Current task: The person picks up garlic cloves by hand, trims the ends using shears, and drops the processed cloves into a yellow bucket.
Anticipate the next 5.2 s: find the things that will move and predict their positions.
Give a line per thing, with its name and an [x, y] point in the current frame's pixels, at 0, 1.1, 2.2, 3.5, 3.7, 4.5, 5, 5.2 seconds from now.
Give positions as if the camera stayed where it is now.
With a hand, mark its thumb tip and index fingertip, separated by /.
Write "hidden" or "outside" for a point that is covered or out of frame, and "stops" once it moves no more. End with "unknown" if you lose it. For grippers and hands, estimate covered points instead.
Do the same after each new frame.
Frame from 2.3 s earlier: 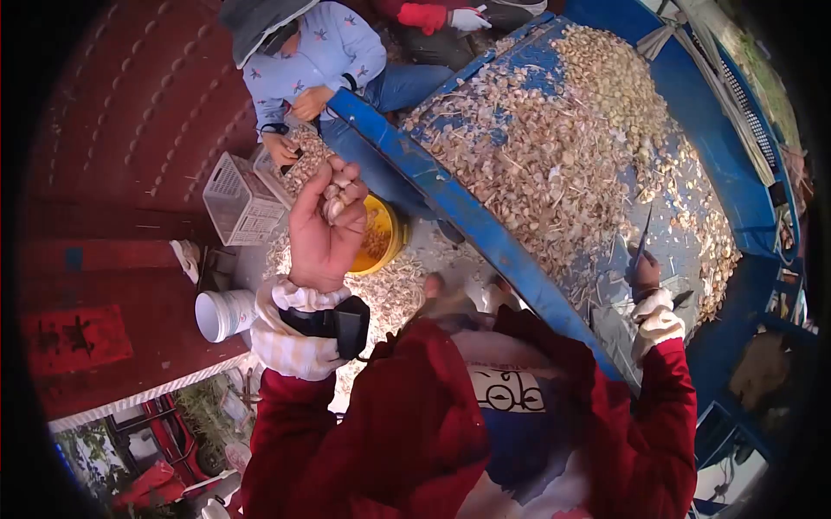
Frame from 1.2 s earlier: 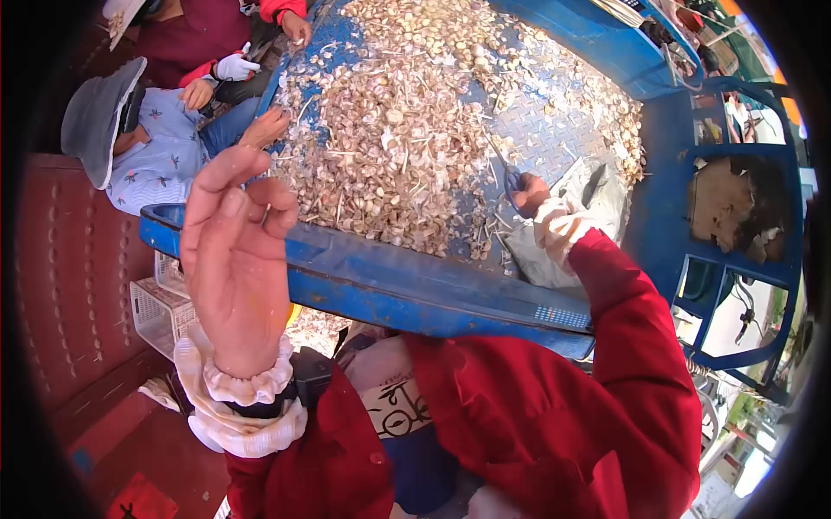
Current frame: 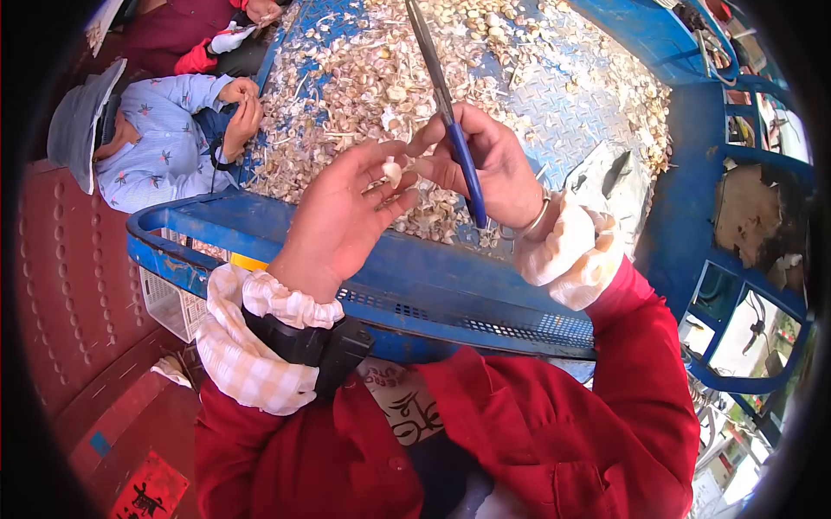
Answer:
blue-handled shears: [449, 117] [487, 147] [478, 205] [509, 155] [498, 216] [448, 227] [453, 220] [461, 214]
handful of garlic cloves: [392, 170] hidden [372, 175] [373, 185] [369, 180] [356, 180] stops
left hand: [369, 149]/[394, 145] [397, 161]/[413, 145] [370, 144]/[389, 144] [378, 157]/[402, 148] [373, 157]/[398, 145] [359, 145]/[387, 137] stops
right hand: [426, 170]/[438, 147] [483, 172]/[478, 161] [478, 224]/[487, 213] [499, 179]/[508, 171] [493, 227]/[500, 218] [453, 234]/[450, 217] [463, 237]/[465, 218] [465, 228]/[471, 216]

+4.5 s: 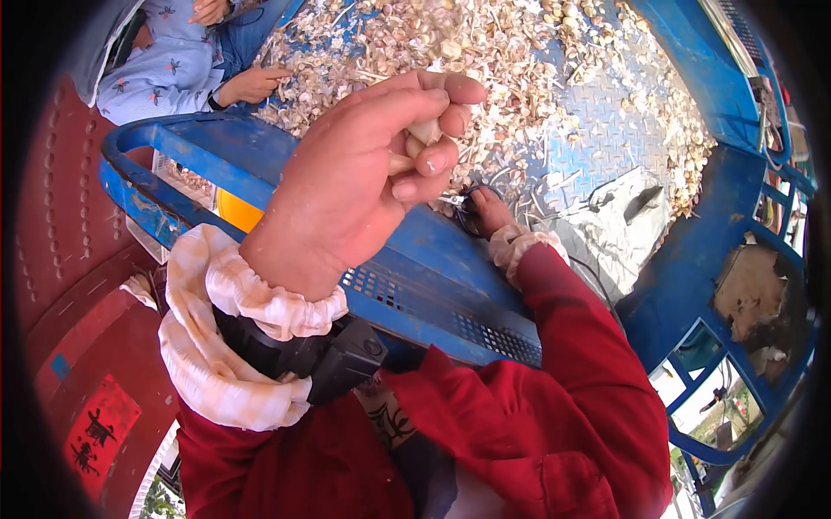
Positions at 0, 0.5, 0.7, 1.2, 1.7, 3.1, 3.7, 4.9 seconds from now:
blue-handled shears: [465, 205] [471, 199] [482, 195] [603, 152] [612, 244] [496, 182] hidden [577, 239]
handful of garlic cloves: [417, 140] [414, 139] [413, 137] [477, 181] [518, 180] [434, 143] [419, 147] [467, 207]
left hand: [439, 95]/[474, 96] [441, 97]/[472, 95] [435, 93]/[468, 92] [527, 220]/[541, 175] [533, 197]/[548, 195] [443, 82]/[487, 119] [444, 91]/[482, 95] [511, 147]/[528, 191]
right hand: [468, 214]/[470, 196] [477, 219]/[484, 200] [482, 211]/[492, 200] [556, 181]/[555, 161] [571, 297]/[614, 243] [491, 194]/[501, 191] [454, 191]/[462, 181] [545, 267]/[585, 265]

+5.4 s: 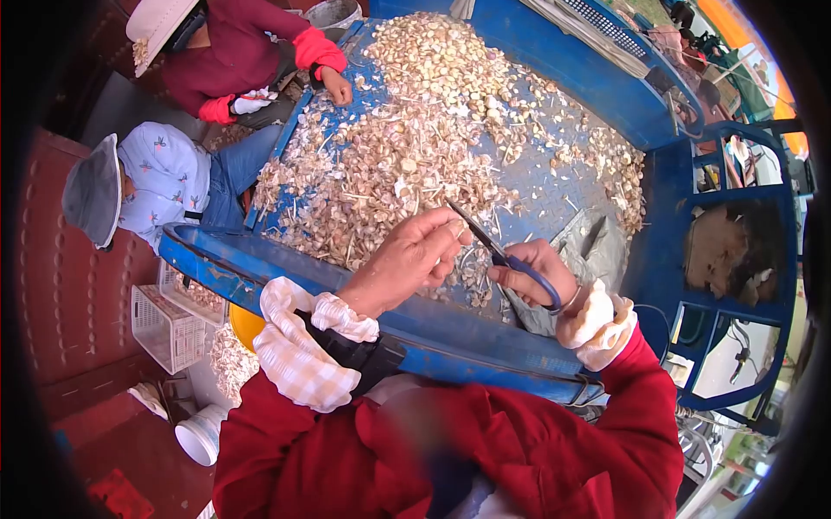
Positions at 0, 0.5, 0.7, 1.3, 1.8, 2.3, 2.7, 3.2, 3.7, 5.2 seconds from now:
blue-handled shears: [499, 254] [451, 283] [439, 292] [441, 290] [443, 289] [491, 214] [482, 245] [492, 256] [516, 267] [503, 254]
handful of garlic cloves: [454, 231] [409, 220] [406, 222] [408, 223] [407, 233] [434, 254] [432, 262] [430, 250] [450, 243] [225, 380]
left hand: [456, 225]/[465, 238] [412, 192]/[433, 194] [413, 198]/[430, 198] [414, 202]/[425, 201] [413, 212]/[426, 208] [448, 217]/[460, 229] [452, 234]/[461, 238] [446, 226]/[456, 220] [462, 240]/[477, 228] [212, 372]/[215, 360]
right hand: [492, 275]/[515, 284] [448, 288]/[454, 283] [437, 298]/[438, 292] [443, 299]/[437, 288] [442, 301]/[444, 298] [476, 244]/[493, 232] [475, 264]/[492, 247] [485, 288]/[503, 259] [505, 297]/[534, 269] [486, 259]/[502, 273]

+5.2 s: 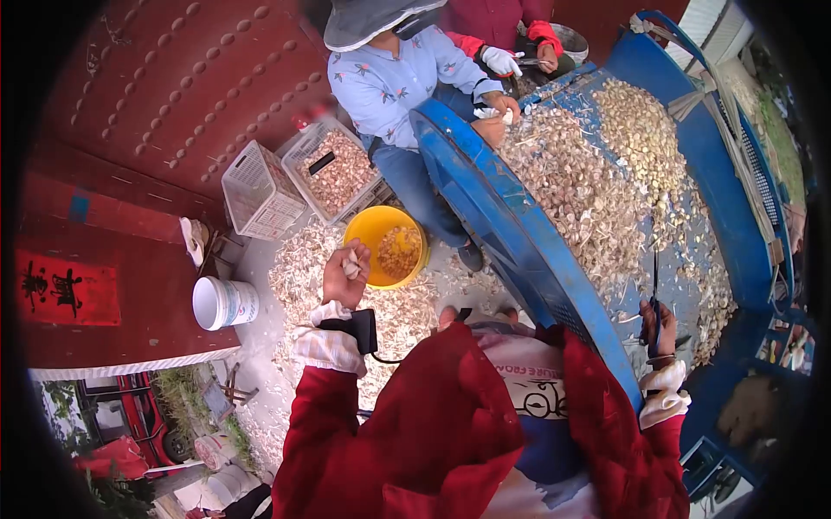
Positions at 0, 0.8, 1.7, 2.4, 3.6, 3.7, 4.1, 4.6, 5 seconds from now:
blue-handled shears: [654, 302] [658, 301] [653, 282] [586, 269] [683, 267] [673, 281] [611, 280] [569, 284] [627, 284]
few pinkish garlic cloves: hidden hidden hidden hidden [653, 261] [654, 259] [635, 233] stops
right hand: [643, 300]/[645, 316] [648, 311]/[653, 316] [649, 293]/[651, 293] [578, 279]/[588, 276] [663, 279]/[670, 269] [656, 296]/[663, 288] [607, 286]/[610, 286] [566, 294]/[575, 286] [616, 291]/[614, 282]

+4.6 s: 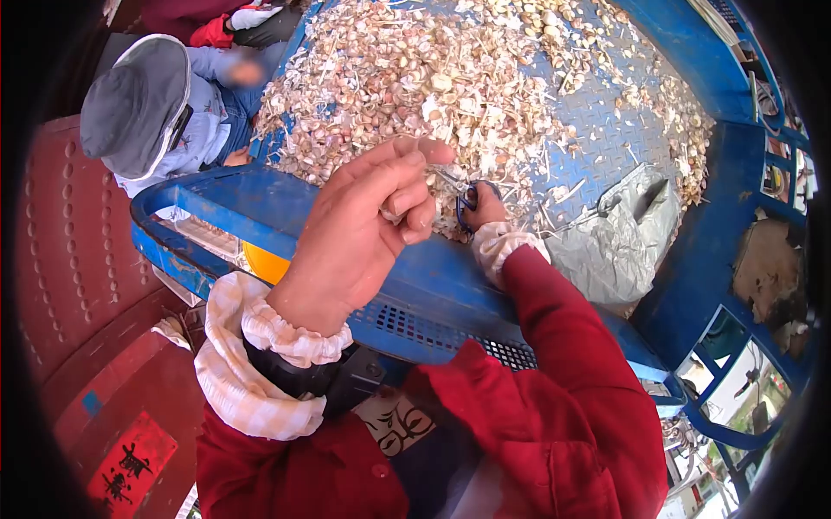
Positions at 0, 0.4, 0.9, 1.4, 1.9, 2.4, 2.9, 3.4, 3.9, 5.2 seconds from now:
blue-handled shears: [464, 193] [525, 182] [545, 185] [594, 161] [427, 180] [490, 102] [598, 215] [597, 202] [592, 213] [486, 195]
few pinkish garlic cloves: [391, 211] [395, 211] [402, 213] [382, 200] [370, 198] [372, 180] [391, 193] [376, 182] [365, 181] [362, 181]
left hand: [416, 159]/[445, 157] [417, 158]/[448, 153] [436, 171]/[460, 170] [404, 147]/[429, 140] [381, 141]/[408, 132] [368, 135]/[400, 135] [392, 170]/[415, 127] [371, 159]/[381, 120] [362, 156]/[374, 118] [358, 153]/[382, 113]
right hand: [465, 207]/[473, 191] [510, 201]/[504, 186] [520, 213]/[527, 205] [568, 167]/[579, 168] [429, 195]/[428, 175] [440, 147]/[453, 114] [583, 218]/[586, 224] [588, 211]/[599, 206] [581, 218]/[590, 219] [497, 205]/[495, 187]

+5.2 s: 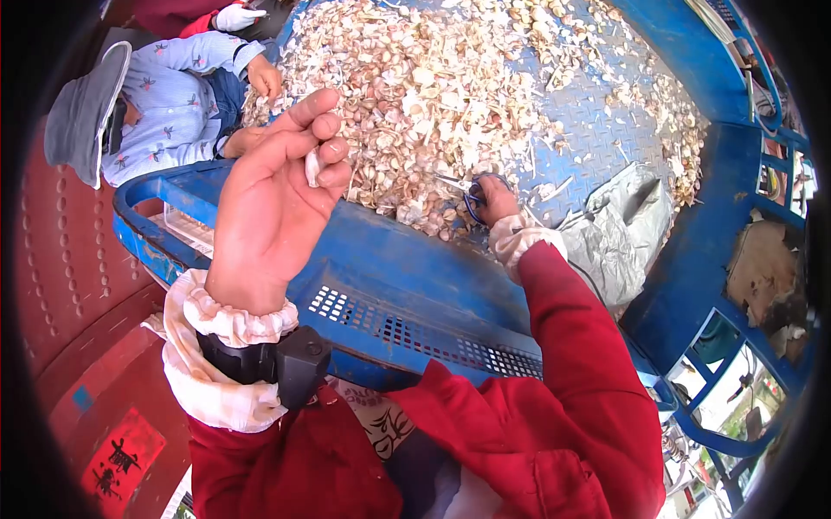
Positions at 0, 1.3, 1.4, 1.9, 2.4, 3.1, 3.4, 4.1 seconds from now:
blue-handled shears: [469, 192] [467, 142] [501, 136] [500, 193] [523, 139] [474, 190] [526, 142] [538, 136]
few pinkish garlic cloves: [313, 166] hidden hidden [370, 209] [357, 184] [353, 192] hidden hidden
garlic clove: hidden hidden hidden hidden hidden hidden [482, 160] [447, 181]
left hand: [308, 137]/[335, 97] [432, 206]/[435, 197] [424, 193]/[435, 197] [397, 172]/[421, 154] [382, 132]/[418, 126] [366, 142]/[397, 138] [403, 160]/[427, 159] [441, 189]/[460, 191]
right hand: [480, 202]/[477, 183] [445, 219]/[459, 178] [451, 219]/[479, 177] [496, 240]/[535, 188] [496, 157]/[522, 171] [471, 204]/[481, 199] [463, 187]/[492, 166] [458, 170]/[482, 143]

